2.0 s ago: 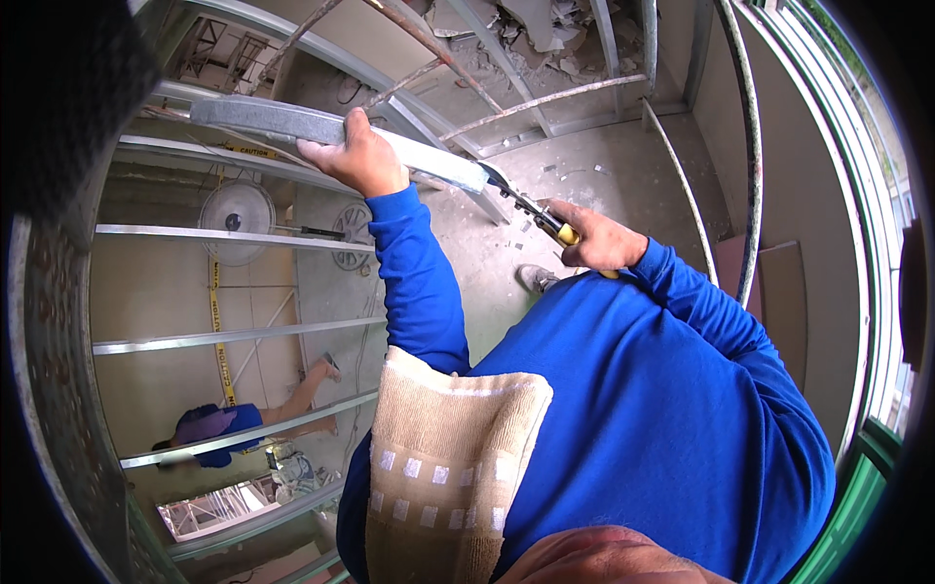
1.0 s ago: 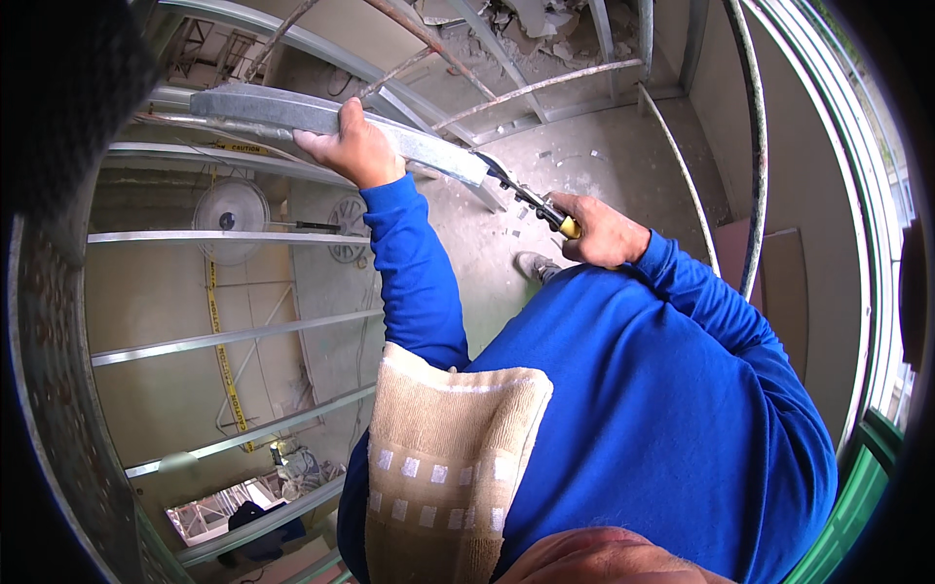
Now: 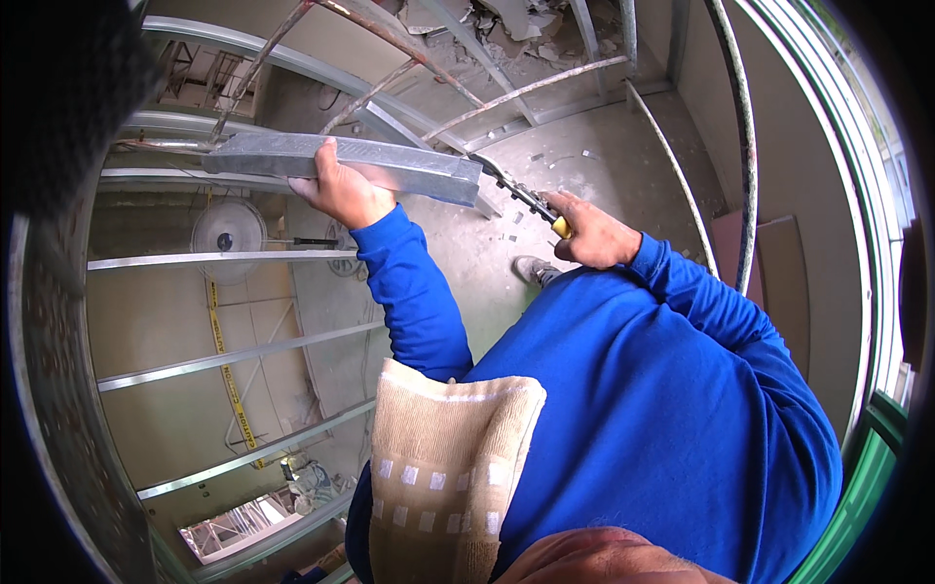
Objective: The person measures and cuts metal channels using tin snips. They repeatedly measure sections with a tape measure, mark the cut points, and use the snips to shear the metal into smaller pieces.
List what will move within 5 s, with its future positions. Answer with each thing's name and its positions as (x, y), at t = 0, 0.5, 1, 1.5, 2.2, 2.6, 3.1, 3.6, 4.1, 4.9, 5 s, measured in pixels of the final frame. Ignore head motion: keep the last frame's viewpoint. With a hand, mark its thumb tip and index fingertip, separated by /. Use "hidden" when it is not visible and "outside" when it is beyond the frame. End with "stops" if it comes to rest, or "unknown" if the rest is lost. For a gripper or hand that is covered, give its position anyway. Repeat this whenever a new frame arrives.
short metal channel: (345, 161) (348, 159) (351, 154) (349, 150) (450, 146) (466, 138) (374, 153) (379, 150) (365, 150) (376, 143) (378, 145)
yellow-handled tin snips: (538, 207) (538, 207) (540, 210) (542, 210) (532, 144) (495, 165) (562, 206) (560, 209) (556, 208) (562, 192) (562, 189)
left hand: (324, 140)/(291, 153) (328, 136)/(294, 147) (336, 131)/(299, 140) (338, 128)/(300, 134) (416, 138)/(436, 124) (469, 134)/(481, 130) (366, 146)/(378, 137) (371, 143)/(387, 129) (356, 142)/(371, 126) (364, 133)/(380, 123) (360, 132)/(380, 122)
right hand: (557, 246)/(538, 204) (561, 248)/(537, 201) (560, 249)/(537, 203) (563, 249)/(545, 218) (520, 167)/(515, 170) (515, 207)/(507, 154) (582, 254)/(557, 214) (578, 255)/(551, 211) (578, 255)/(548, 211) (567, 235)/(564, 216) (566, 231)/(566, 211)

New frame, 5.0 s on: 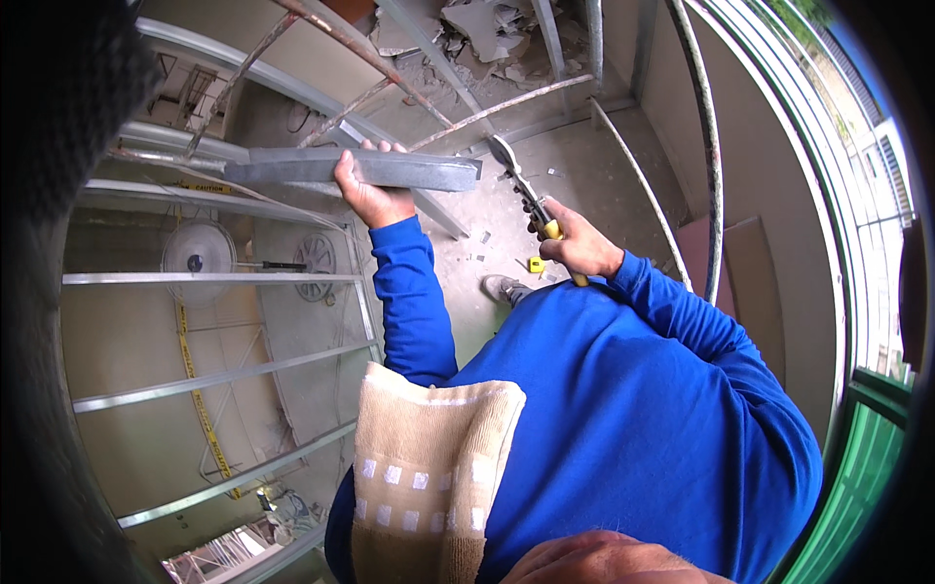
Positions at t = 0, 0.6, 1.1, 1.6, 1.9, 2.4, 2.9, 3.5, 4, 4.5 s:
short metal channel: (356, 166) (367, 169) (359, 161) (365, 151) (428, 160) (460, 181) (394, 337) (403, 535) outside hidden
yellow-handled tin snips: (536, 209) (529, 214) (528, 212) (544, 197) (556, 168) (509, 182) (445, 328) (426, 510) (414, 530) (455, 442)
left hand: (340, 153)/(358, 144) (344, 150)/(361, 150) (346, 144)/(360, 139) (344, 135)/(369, 131) (452, 146)/(413, 168) (467, 227)/(486, 226) (431, 378)/(452, 368) (432, 520)/(416, 533) outside unknown
right hand: (541, 249)/(540, 230) (536, 252)/(530, 223) (539, 254)/(529, 221) (545, 233)/(543, 218) (539, 194)/(540, 187) (498, 219)/(490, 208) (454, 360)/(439, 349) (458, 515)/(443, 512) (454, 530)/(425, 531) (488, 441)/(468, 433)

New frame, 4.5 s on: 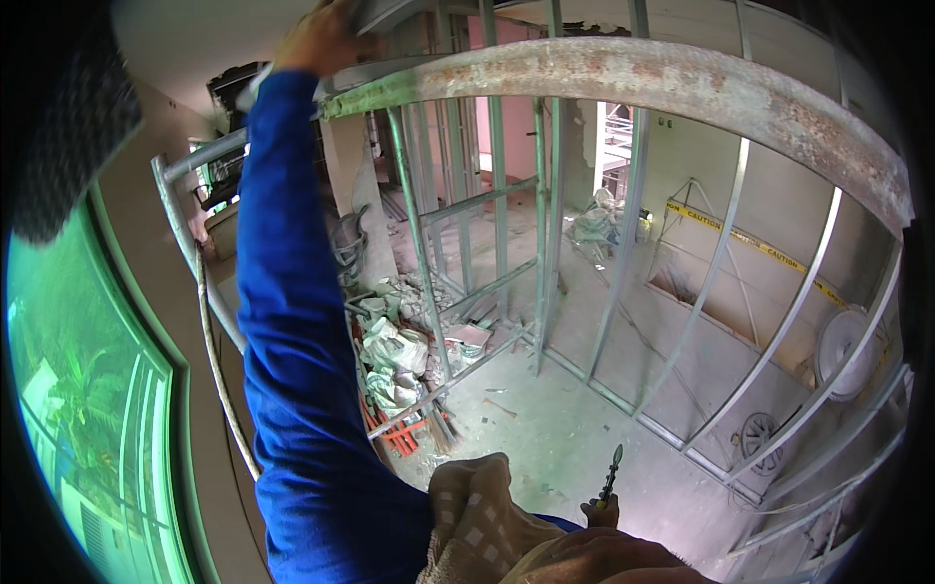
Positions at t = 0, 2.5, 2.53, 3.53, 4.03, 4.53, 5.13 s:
yellow-handled tin snips: (608, 485) hidden hidden outside outside outside outside
long metal channel: outside outside outside (740, 581) outside outside outside
left hand: (376, 35)/outside outside outside outside/(761, 583) (728, 556)/(724, 564) (663, 556)/(655, 557) (650, 555)/(646, 556)

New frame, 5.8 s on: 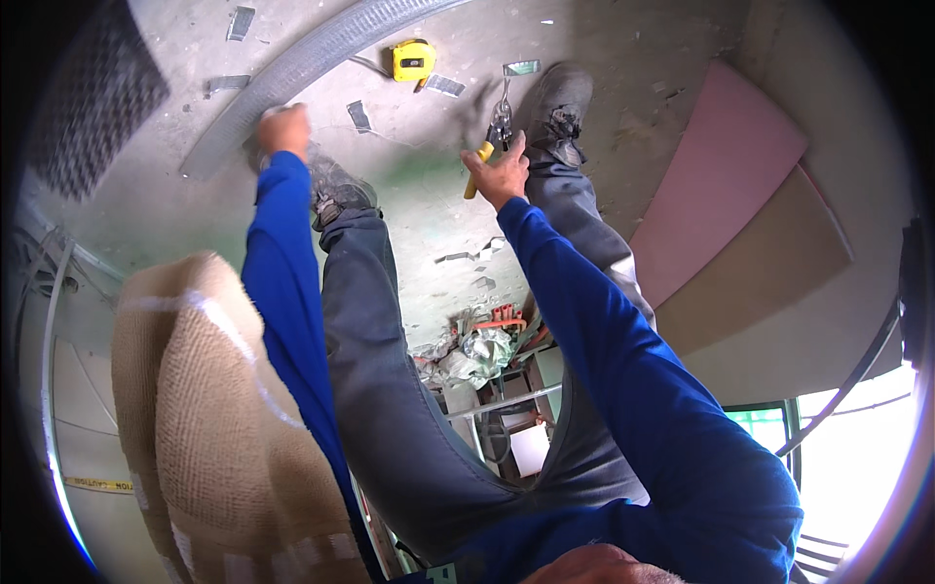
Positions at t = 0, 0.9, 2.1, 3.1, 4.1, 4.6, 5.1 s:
yellow-handled tin snips: (494, 140) (471, 117) stops
yellow tape measure: (413, 61) (373, 121) (311, 105) (314, 59) (279, 72) stops
thin dark pencil: (368, 64) (403, 74) hidden outside outside hidden hidden
left hand: (304, 101)/(290, 106) (382, 115)/(377, 107) (327, 91)/(318, 94) (327, 45)/(300, 51) (293, 59)/(269, 65) stops
right hand: (463, 157)/(525, 135) (409, 66)/(422, 71) (650, 10)/(635, 4) outside outside outside outside

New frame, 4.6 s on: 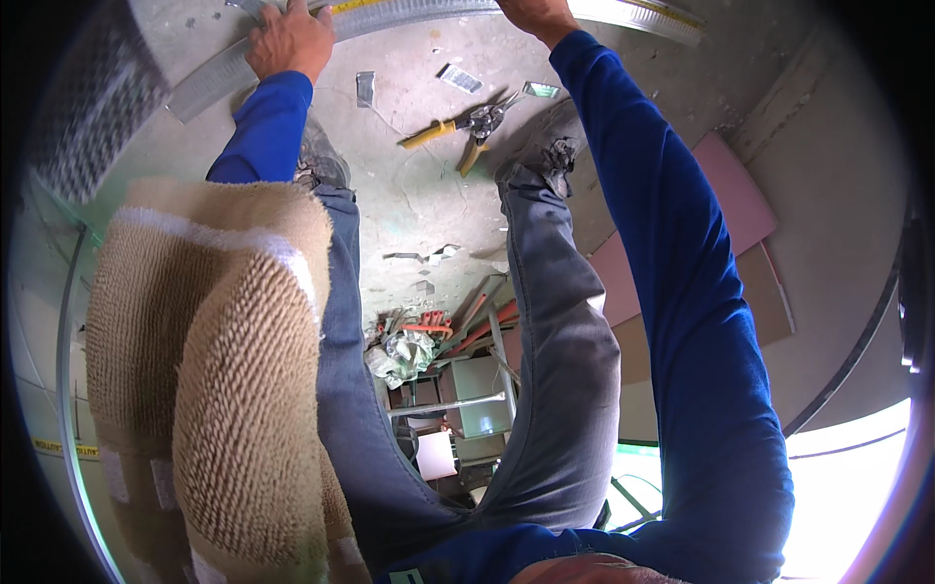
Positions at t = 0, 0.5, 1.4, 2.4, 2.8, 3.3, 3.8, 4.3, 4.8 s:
yellow tape measure: (307, 18) (308, 14) (310, 14) (304, 26) (302, 34) (312, 43) stops
left hand: (327, 11)/(296, 6) (325, 11)/(297, 6) (326, 9)/(297, 8) (319, 13)/(294, 9) (318, 24)/(295, 16) (326, 34)/(304, 29) (321, 38)/(300, 31) (332, 43)/(311, 39) (331, 39)/(307, 34)
right hand: outside outside outside outside outside (518, 11)/(523, 8) (493, 2)/outside (498, 3)/outside outside

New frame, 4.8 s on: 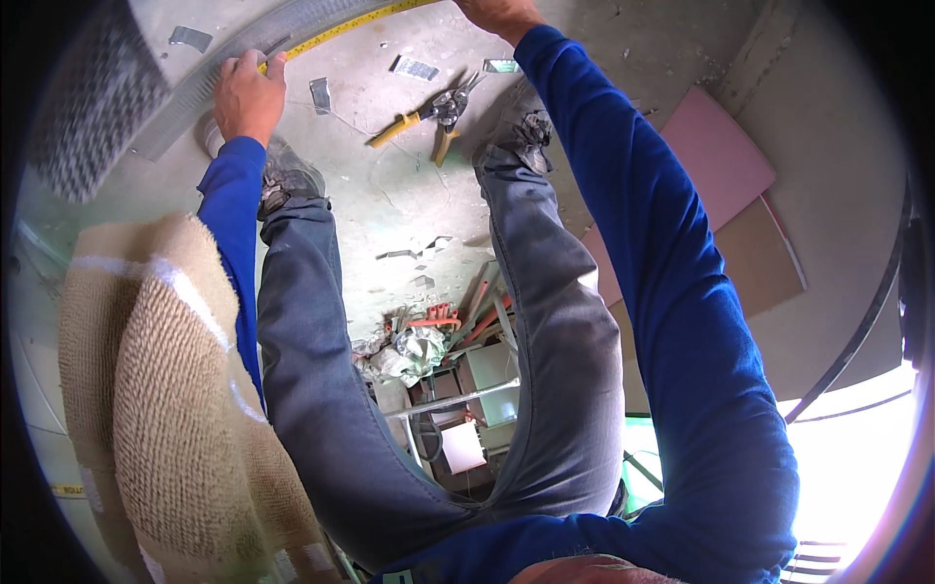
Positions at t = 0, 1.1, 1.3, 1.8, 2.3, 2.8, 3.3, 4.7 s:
yellow tape measure: (263, 67) (262, 66) (263, 65) (267, 69) (267, 68) (267, 68) (269, 67) (307, 120)
left hand: (278, 54)/(256, 53) (275, 53)/(250, 58) (275, 53)/(250, 58) (281, 61)/(261, 56) (281, 59)/(257, 58) (281, 58)/(259, 56) (280, 60)/(261, 53) (326, 115)/(304, 117)
right hand: outside outside outside outside outside outside outside (460, 63)/(468, 65)

